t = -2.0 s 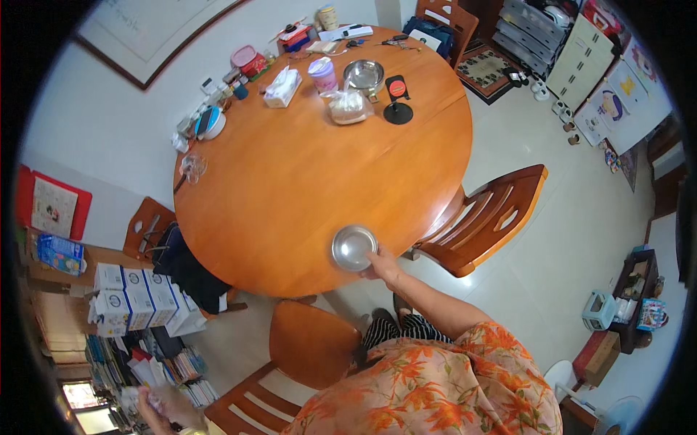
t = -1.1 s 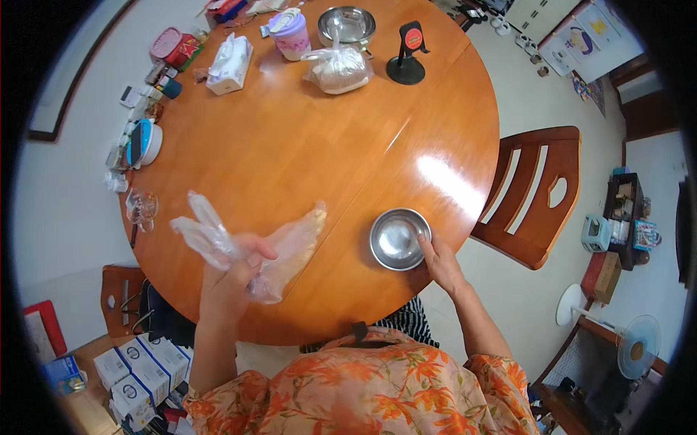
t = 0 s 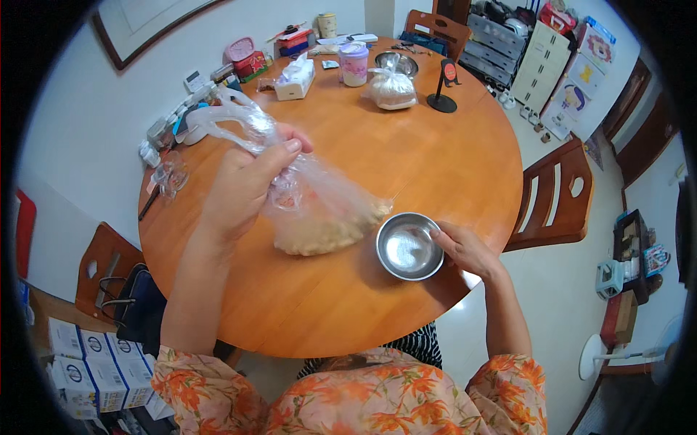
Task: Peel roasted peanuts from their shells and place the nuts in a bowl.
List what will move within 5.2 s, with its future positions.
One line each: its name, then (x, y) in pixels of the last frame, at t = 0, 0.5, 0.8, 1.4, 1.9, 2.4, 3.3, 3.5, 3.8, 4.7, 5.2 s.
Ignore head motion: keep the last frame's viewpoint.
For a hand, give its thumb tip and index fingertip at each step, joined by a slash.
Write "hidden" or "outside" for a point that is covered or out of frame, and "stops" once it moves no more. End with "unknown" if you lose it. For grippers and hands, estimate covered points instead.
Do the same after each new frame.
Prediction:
clear plastic bag of peanuts: (316, 212) (279, 237) (278, 236) (303, 251) (293, 254) (289, 269) (311, 256) (313, 257) (293, 266) (277, 253) (274, 265)
left hand: (292, 141)/(303, 146) (264, 181)/(267, 150) (206, 215)/(209, 204) (246, 263)/(239, 244) (251, 282)/(234, 253) (217, 266)/(204, 243) (275, 268)/(250, 240) (292, 268)/(265, 227) (250, 274)/(254, 252) (216, 253)/(230, 237) (202, 248)/(196, 235)
right hand: (433, 233)/(431, 233) (303, 201)/(307, 177) (339, 205)/(328, 203) (279, 326)/(247, 310) (318, 275)/(308, 250) (336, 327)/(323, 314) (319, 330)/(310, 320) (317, 333)/(310, 318) (325, 265)/(345, 264) (318, 231)/(323, 223) (322, 238)/(321, 238)

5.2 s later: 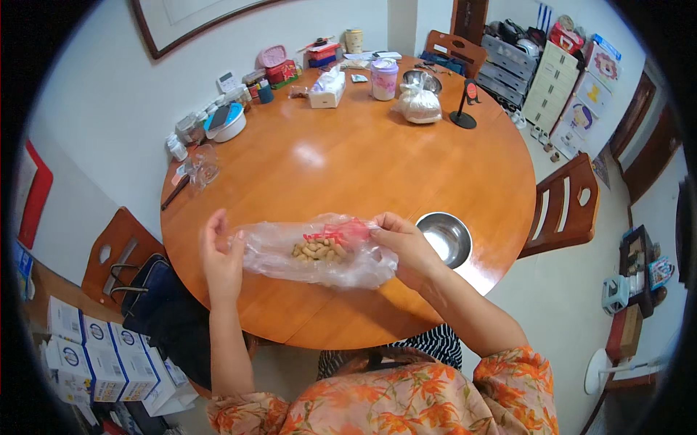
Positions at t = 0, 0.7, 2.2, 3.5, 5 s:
clear plastic bag of peanuts: (319, 252) (333, 262) (345, 245) (339, 228) (333, 219)
left hand: (243, 233)/(237, 220) (332, 338)/(339, 322) (324, 256)/(331, 242) (334, 224)/(332, 216) (399, 202)/(400, 204)
right hand: (368, 229)/(367, 229) (393, 193)/(383, 188) (373, 309)/(378, 263) (358, 292)/(360, 259) (418, 207)/(409, 193)

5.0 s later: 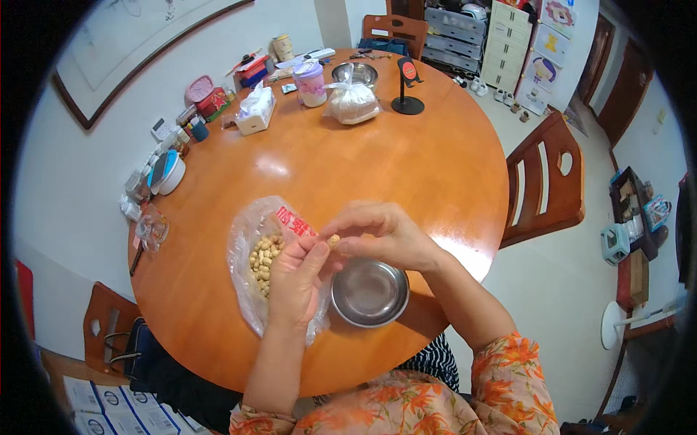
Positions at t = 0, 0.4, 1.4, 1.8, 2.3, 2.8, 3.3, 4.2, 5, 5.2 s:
peanut pod: (334, 240) (330, 233) (333, 247) (331, 241) (326, 251) (334, 256) (328, 248) (344, 259) (344, 236) (332, 243)
left hand: (320, 242)/(325, 241) (318, 248)/(321, 238) (327, 261)/(325, 248) (329, 256)/(323, 235) (328, 258)/(328, 246) (338, 268)/(336, 261) (331, 260)/(333, 253) (340, 273)/(340, 262) (275, 271)/(274, 259) (284, 268)/(282, 255)
right hand: (340, 246)/(328, 230) (338, 237)/(327, 229) (344, 254)/(332, 244) (342, 248)/(339, 241) (343, 258)/(339, 242) (344, 262)/(334, 252) (337, 253)/(330, 248) (357, 263)/(347, 256) (350, 238)/(348, 235) (351, 232)/(346, 227)

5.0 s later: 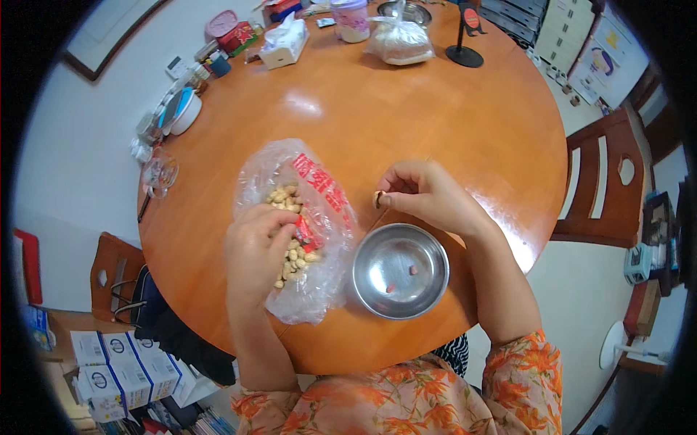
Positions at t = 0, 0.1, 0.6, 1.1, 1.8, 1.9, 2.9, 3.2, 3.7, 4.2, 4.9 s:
peanut pod: (378, 199) (361, 206) (361, 206) (361, 206) (361, 206) (361, 206) (361, 206) (361, 206) (361, 206) (361, 206) hidden
peanut pod: hidden hidden hidden hidden (296, 209) (307, 214) (355, 225) (357, 231) (362, 224) (363, 238) (374, 220)
left hand: (288, 231)/(287, 217) (298, 229)/(298, 213) (280, 224)/(287, 204) (281, 224)/(284, 204) (292, 215)/(287, 208) (298, 216)/(291, 209) (348, 227)/(339, 206) (354, 234)/(345, 206) (362, 240)/(356, 216) (363, 244)/(356, 239) (366, 241)/(361, 224)
right hand: (384, 202)/(382, 198) (386, 195)/(381, 186) (385, 190)/(380, 183) (384, 191)/(377, 184) (380, 201)/(371, 186) (380, 206)/(370, 188) (365, 233)/(367, 221) (365, 243)/(360, 226) (368, 232)/(362, 220) (373, 247)/(364, 232) (614, 212)/(566, 130)

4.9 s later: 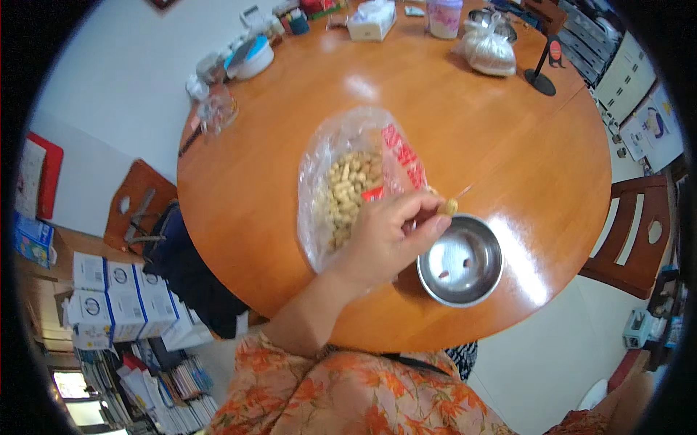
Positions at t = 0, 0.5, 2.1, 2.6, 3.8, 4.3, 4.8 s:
peanut pod: (449, 207) (447, 205) (444, 207) (429, 209) (432, 193) (434, 191) (437, 214)
left hand: (437, 224)/(435, 208) (440, 221)/(439, 205) (441, 223)/(437, 208) (420, 222)/(424, 208) (432, 205)/(425, 202) (432, 204)/(426, 215) (428, 221)/(434, 220)
right hand: (642, 249)/(624, 176) (665, 303)/(668, 234) unknown

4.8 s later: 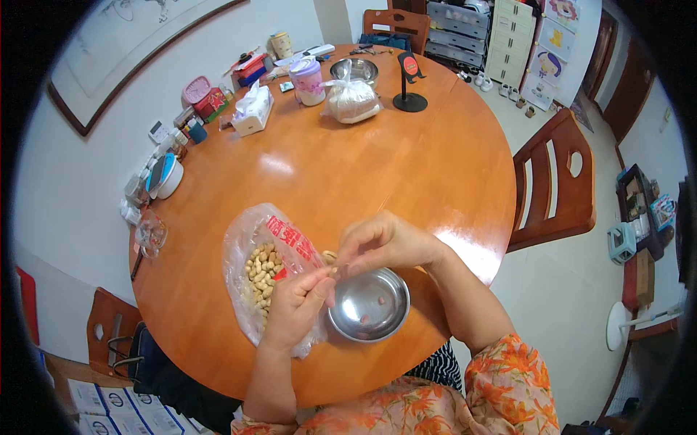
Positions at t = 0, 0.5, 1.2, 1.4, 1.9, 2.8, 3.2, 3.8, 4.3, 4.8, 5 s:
peanut pod: (333, 272) (338, 278) (333, 266) (334, 265) (349, 239) hidden hidden hidden hidden hidden hidden
peanut pod: hidden hidden hidden hidden hidden (279, 258) (327, 271) (328, 267) (323, 268) (318, 264) (319, 264)
left hand: (330, 280)/(337, 277) (332, 286)/(337, 272) (328, 277)/(332, 286) (327, 275)/(331, 287) (262, 262)/(261, 254) (273, 257)/(278, 247) (320, 269)/(312, 243) (321, 271)/(322, 255) (322, 269)/(335, 264) (331, 271)/(324, 267) (332, 270)/(324, 273)
right hand: (350, 272)/(341, 265) (357, 279)/(348, 273) (343, 270)/(332, 263) (343, 269)/(331, 262) (352, 238)/(347, 234) (346, 244)/(337, 235) (339, 271)/(319, 253) (337, 274)/(321, 260) (341, 273)/(325, 266) (334, 269)/(325, 263) (332, 267)/(325, 261)

